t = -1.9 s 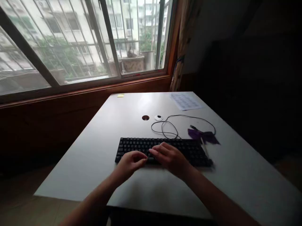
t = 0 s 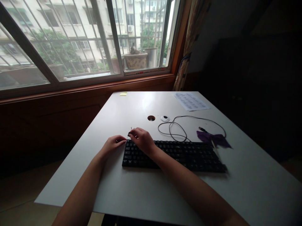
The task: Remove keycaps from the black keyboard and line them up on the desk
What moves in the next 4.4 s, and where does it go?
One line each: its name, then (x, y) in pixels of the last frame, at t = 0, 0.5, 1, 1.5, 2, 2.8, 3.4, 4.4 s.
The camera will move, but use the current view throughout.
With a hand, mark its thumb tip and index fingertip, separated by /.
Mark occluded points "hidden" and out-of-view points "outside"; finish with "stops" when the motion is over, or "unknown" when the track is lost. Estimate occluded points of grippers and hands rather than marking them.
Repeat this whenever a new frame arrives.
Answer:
left hand: (126, 141)/(127, 141) (126, 141)/(127, 141) (126, 141)/(127, 141) (125, 138)/(127, 138) (124, 136)/(126, 137) (125, 138)/(124, 135) (125, 140)/(122, 138) (125, 137)/(122, 134)

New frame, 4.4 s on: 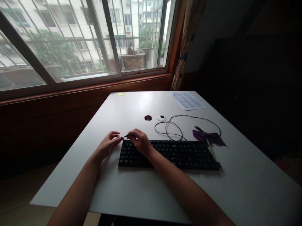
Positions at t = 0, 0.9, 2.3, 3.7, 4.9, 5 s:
wire keycap puller: (129, 136) (146, 132) (227, 145) (227, 145) (187, 146) (175, 145)
black keycap: (122, 138) (120, 134) (125, 127) stops
left hand: (121, 138)/(119, 134) (118, 134)/(119, 133) (125, 129)/(126, 127) (125, 129)/(125, 127) (126, 135)/(128, 133) (134, 141)/(135, 140)
right hand: (130, 137)/(127, 137) (147, 134)/(146, 134) (228, 146)/(230, 145) (228, 146)/(229, 146) (191, 143)/(191, 140) (179, 142)/(178, 143)

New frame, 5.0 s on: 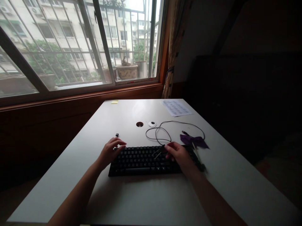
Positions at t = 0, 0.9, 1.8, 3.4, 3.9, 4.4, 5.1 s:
wire keycap puller: (163, 149) (135, 147) stops
purple cloth: (194, 141) (201, 142) (203, 147) (207, 148) stops
thin cleaning brush: (198, 157) hidden (225, 175) (223, 172) stops
black keyboard cable: (171, 131) (171, 131) (171, 131) (201, 129) (210, 139) (218, 148) (194, 134)
left hand: (125, 147)/(126, 146) (131, 151)/(133, 153) stops
right hand: (166, 146)/(166, 148) (180, 139)/(181, 139) (206, 149)/(208, 148) (202, 114)/(205, 107) unknown

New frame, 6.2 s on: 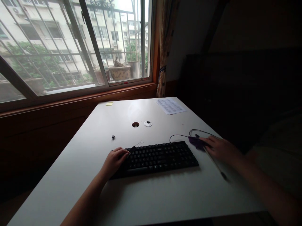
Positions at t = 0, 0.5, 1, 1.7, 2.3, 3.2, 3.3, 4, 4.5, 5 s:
wire keycap puller: (133, 149) (133, 149) (133, 149) (136, 153) (138, 153) (143, 148) (143, 147) (145, 148) (145, 147) (139, 146)
left hand: (128, 154)/(130, 154) (128, 153)/(130, 155) (128, 154)/(130, 155) (130, 156)/(131, 156) (130, 157)/(132, 155) (113, 141)/(113, 137) (113, 139)/(112, 136) (114, 137)/(115, 135) (113, 137)/(112, 133) (114, 150)/(115, 150)
right hand: (208, 144)/(200, 138) (207, 148)/(202, 141) (209, 148)/(205, 142) (149, 157)/(144, 150) (151, 152)/(150, 153) (146, 145)/(145, 144) (145, 146)/(145, 146) (146, 147)/(145, 147) (147, 147)/(146, 147) (140, 144)/(140, 145)

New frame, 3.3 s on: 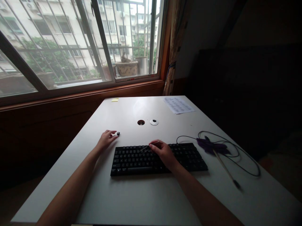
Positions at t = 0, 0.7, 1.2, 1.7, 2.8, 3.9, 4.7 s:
wire keycap puller: (149, 146) (151, 147) (150, 146) (145, 144) (145, 143) (126, 142) (129, 141)
left hand: (117, 136)/(117, 132) (119, 133)/(120, 132) (117, 133)/(117, 129) (118, 146)/(120, 146) (120, 134)/(121, 132) (116, 149)/(118, 148) (116, 149)/(118, 147)
right hand: (151, 145)/(150, 145) (152, 146)/(151, 146) (152, 146)/(151, 146) (146, 143)/(145, 144) (144, 142)/(144, 144) (125, 143)/(126, 144) (130, 138)/(131, 140)

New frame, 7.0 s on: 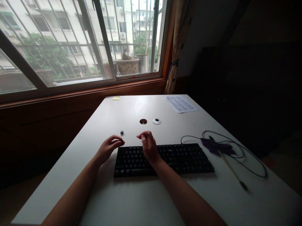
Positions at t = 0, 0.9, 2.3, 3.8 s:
wire keycap puller: (140, 136) (133, 145) hidden hidden
black keycap: (123, 143) (127, 144) (126, 133) (126, 132)
left hand: (121, 142)/(121, 140) (123, 143)/(124, 142) (122, 134)/(122, 132) (123, 134)/(124, 131)
right hand: (143, 136)/(140, 136) (130, 146)/(128, 142) (127, 134)/(127, 132) (127, 133)/(128, 131)

